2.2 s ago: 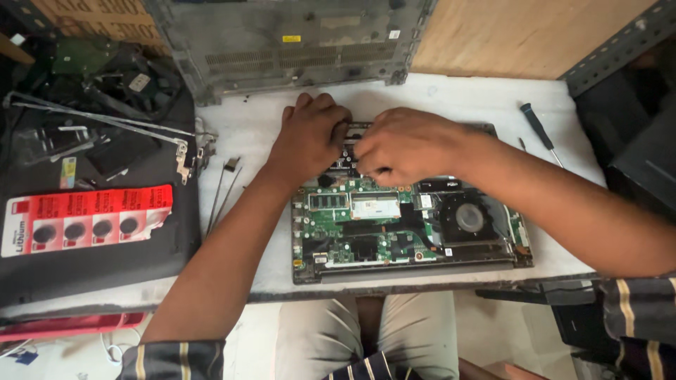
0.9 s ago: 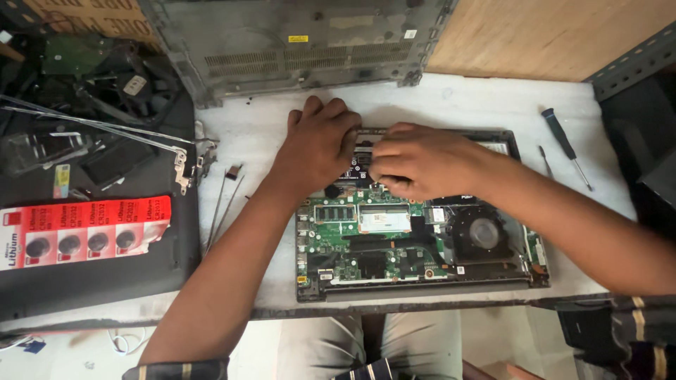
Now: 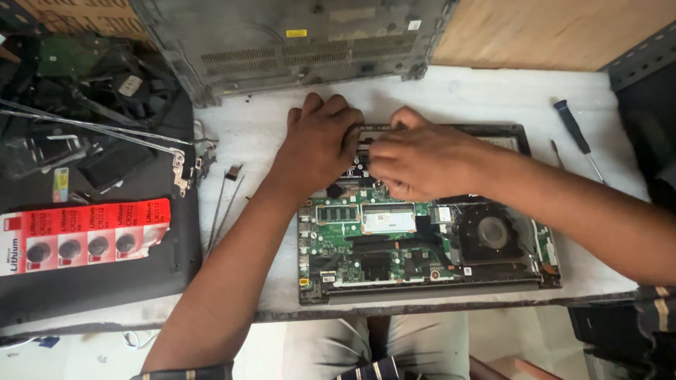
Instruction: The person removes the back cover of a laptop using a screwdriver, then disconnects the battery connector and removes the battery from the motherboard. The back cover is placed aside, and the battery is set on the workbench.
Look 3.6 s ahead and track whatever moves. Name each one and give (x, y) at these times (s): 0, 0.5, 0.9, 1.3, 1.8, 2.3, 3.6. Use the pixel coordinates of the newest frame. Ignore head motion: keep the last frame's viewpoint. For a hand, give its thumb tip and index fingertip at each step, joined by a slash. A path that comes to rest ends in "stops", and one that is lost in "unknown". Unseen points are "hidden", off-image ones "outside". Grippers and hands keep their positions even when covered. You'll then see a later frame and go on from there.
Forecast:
left hand: (354, 135)/(357, 126) (363, 151)/(365, 130) (381, 195)/(385, 173) (385, 185)/(389, 173) (384, 175)/(394, 166) (373, 156)/(375, 142) (385, 257)/(416, 161)
right hand: (387, 186)/(392, 181) (418, 147)/(417, 141) (529, 94)/(534, 91) (514, 108)/(518, 109) (510, 113)/(514, 113) (498, 121)/(502, 118) (492, 124)/(497, 122)

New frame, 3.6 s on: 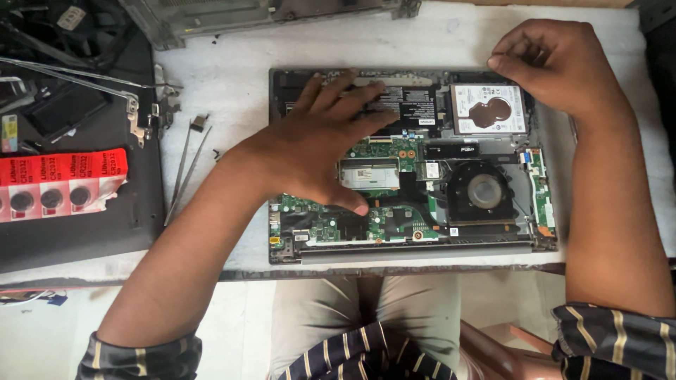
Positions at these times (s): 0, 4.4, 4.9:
tiny black screw: hidden (207, 156) (220, 147)
right hand: (495, 66)/(501, 64) (218, 154)/(207, 152) (230, 152)/(222, 143)

